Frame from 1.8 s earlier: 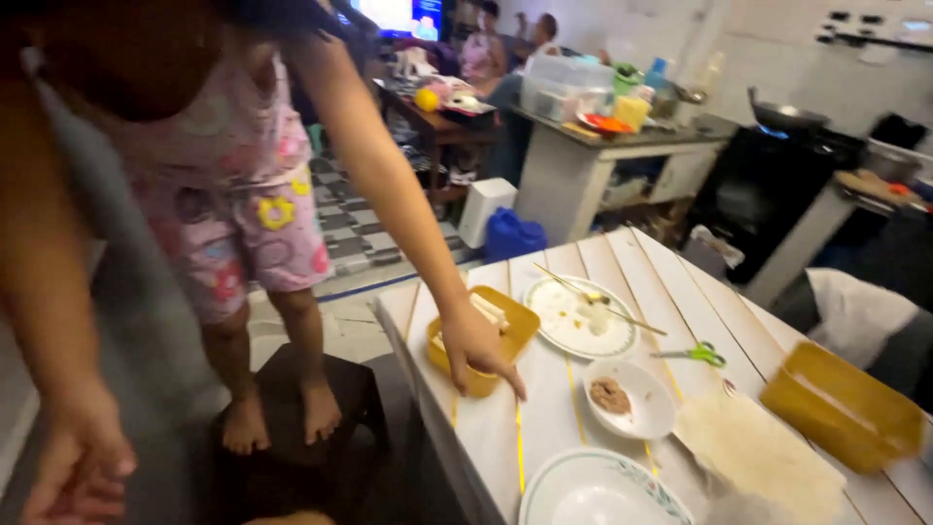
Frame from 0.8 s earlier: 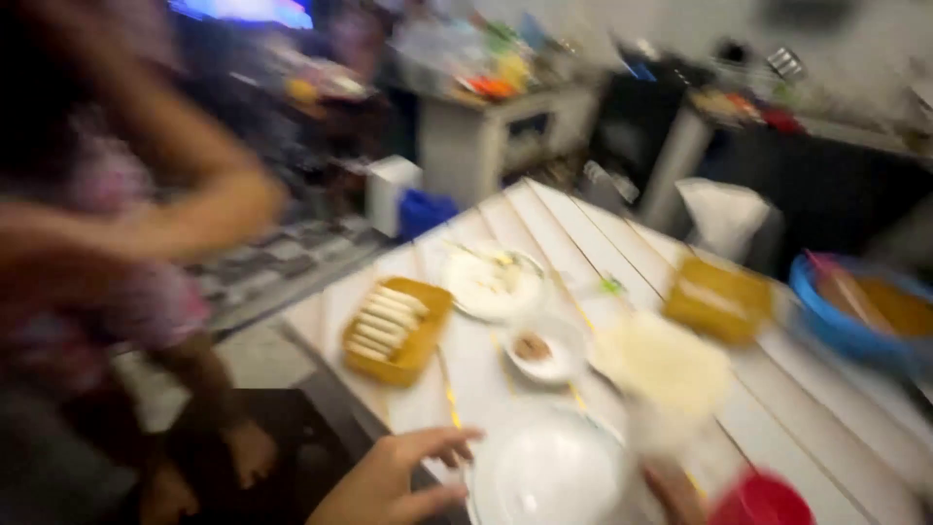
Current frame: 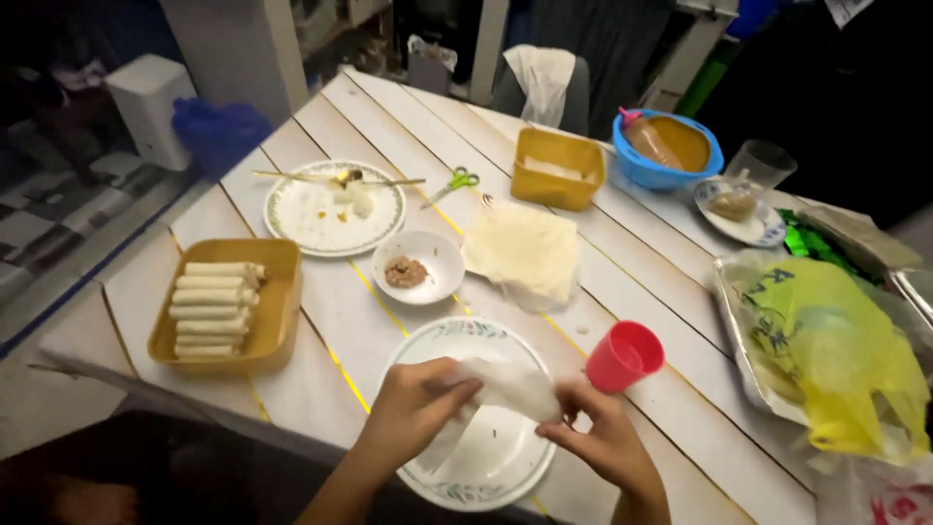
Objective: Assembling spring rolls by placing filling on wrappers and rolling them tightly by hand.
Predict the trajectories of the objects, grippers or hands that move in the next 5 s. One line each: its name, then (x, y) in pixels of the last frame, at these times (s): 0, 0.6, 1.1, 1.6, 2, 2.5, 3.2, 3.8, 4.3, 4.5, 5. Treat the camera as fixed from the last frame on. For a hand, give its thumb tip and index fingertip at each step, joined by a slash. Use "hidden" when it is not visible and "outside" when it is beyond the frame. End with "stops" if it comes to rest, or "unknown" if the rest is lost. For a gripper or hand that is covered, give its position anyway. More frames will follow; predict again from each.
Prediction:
thin white spring roll wrapper: (496, 391) (489, 335) (484, 375) (471, 384) (477, 394) (426, 377) stops
left hand: (477, 384)/(460, 401) (444, 338)/(462, 334) (451, 404)/(450, 411) (442, 440)/(461, 440) (450, 418)/(459, 410) (394, 316)/(398, 304) (358, 267)/(343, 237) (357, 266)/(351, 242) stops
right hand: (538, 430)/(546, 404) (539, 364)/(538, 357) (521, 427)/(520, 418) (524, 429)/(521, 428) (526, 433)/(520, 408) (513, 363)/(509, 351) (416, 281)/(418, 273) (416, 287)/(411, 270) (424, 274)/(422, 269) (423, 270)/(419, 260) (415, 266)/(418, 251)

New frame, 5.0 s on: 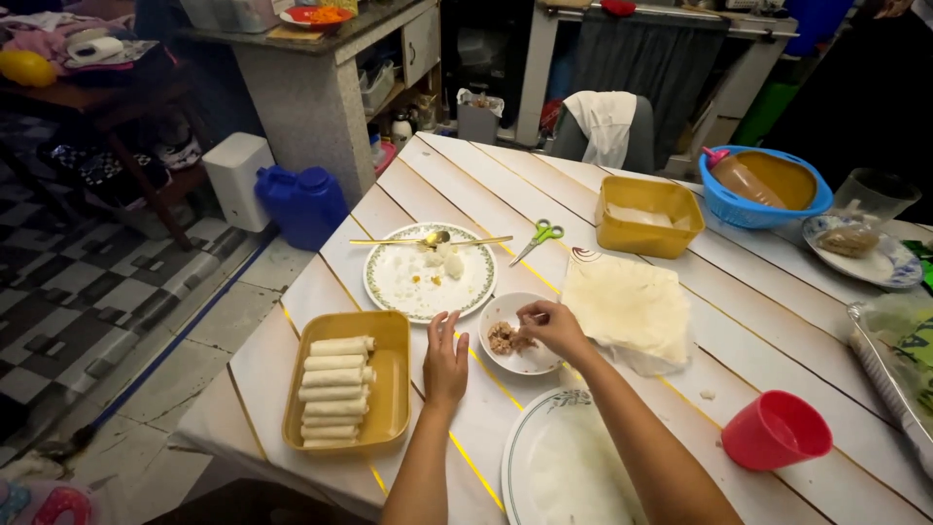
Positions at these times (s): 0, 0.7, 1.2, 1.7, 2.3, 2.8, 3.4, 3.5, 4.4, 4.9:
thin white spring roll wrapper: (571, 474) (571, 474) (571, 474) (571, 474) (571, 474) (571, 474) (571, 474) (571, 474) (617, 494) (609, 480)
small portion of brown meat filling: hidden hidden hidden hidden hidden hidden (595, 404) (614, 459) (648, 513) (604, 517)
left hand: (465, 334)/(459, 314) (464, 334)/(457, 313) (464, 333)/(458, 314) (462, 334)/(457, 315) (459, 333)/(454, 314) (466, 336)/(462, 317) (488, 389)/(488, 376) (556, 486)/(567, 468) outside/(582, 510) outside/(569, 510)
right hand: (520, 333)/(520, 315) (516, 348)/(512, 331) (514, 337)/(511, 322) (518, 336)/(516, 325) (511, 347)/(515, 337) (513, 338)/(514, 335) (590, 412)/(585, 395) (615, 460)/(611, 445) (650, 516)/(643, 491) outside/(603, 512)

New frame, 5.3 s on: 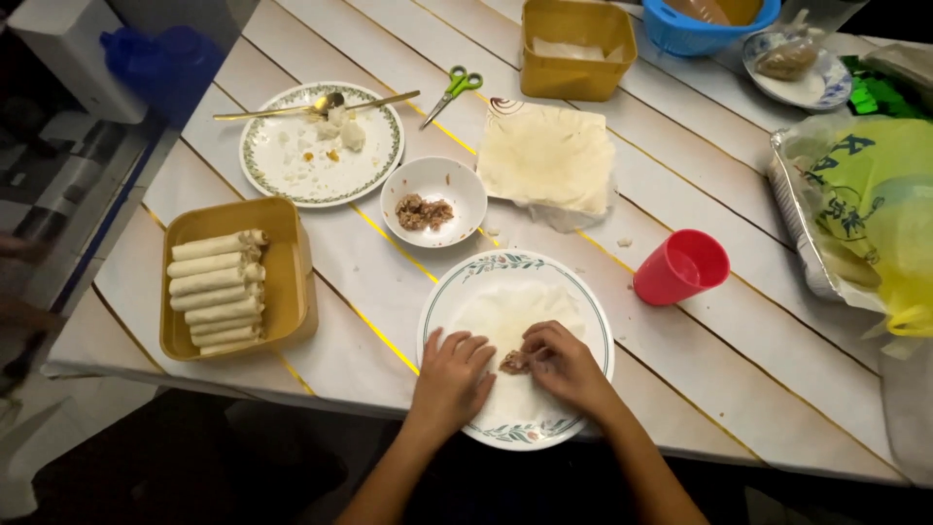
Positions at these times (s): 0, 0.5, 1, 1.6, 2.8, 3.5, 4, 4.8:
left hand: (490, 376)/(493, 351) (507, 372)/(504, 359) (515, 372)/(514, 349) (511, 364)/(512, 360) (522, 368)/(526, 331) (514, 366)/(520, 331) (516, 366)/(518, 352) (518, 363)/(521, 353)

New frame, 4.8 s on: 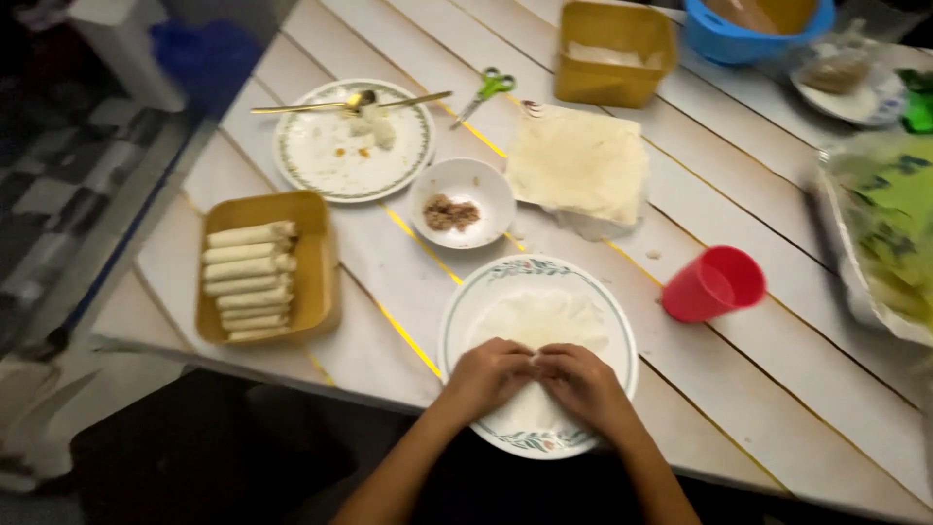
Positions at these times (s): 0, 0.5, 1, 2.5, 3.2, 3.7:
left hand: (534, 375)/(538, 366) (520, 376)/(526, 369) (536, 374)/(532, 362) (455, 337)/(459, 321) (452, 342)/(455, 326) (476, 365)/(481, 347)
right hand: (540, 376)/(535, 363) (557, 380)/(545, 363) (541, 380)/(544, 366) (475, 384)/(476, 379) (479, 386)/(476, 370) (518, 377)/(518, 355)

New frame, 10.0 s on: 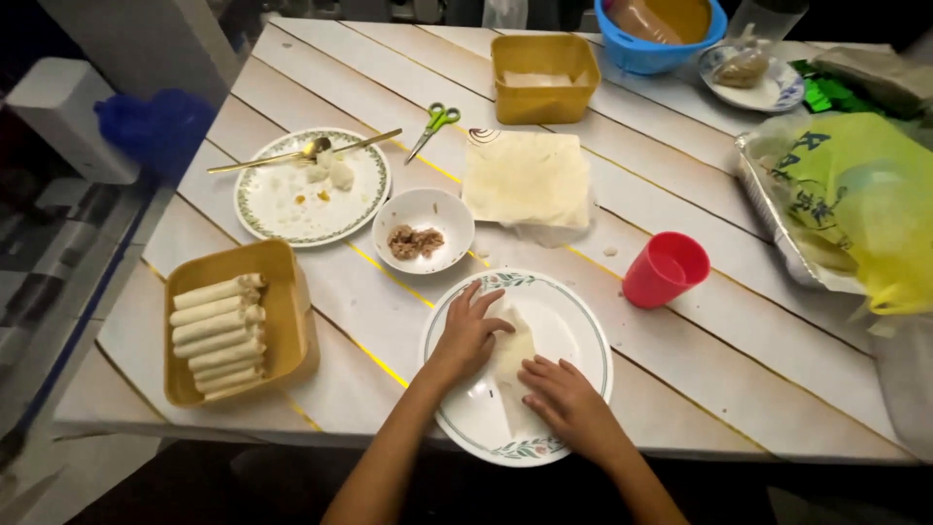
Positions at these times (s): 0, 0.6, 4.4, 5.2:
thin white spring roll wrapper: (515, 367) (523, 369) (510, 338) (524, 377)
left hand: (487, 334)/(511, 331) (525, 315)/(525, 285) (511, 365)/(502, 332) (511, 369)/(500, 329)

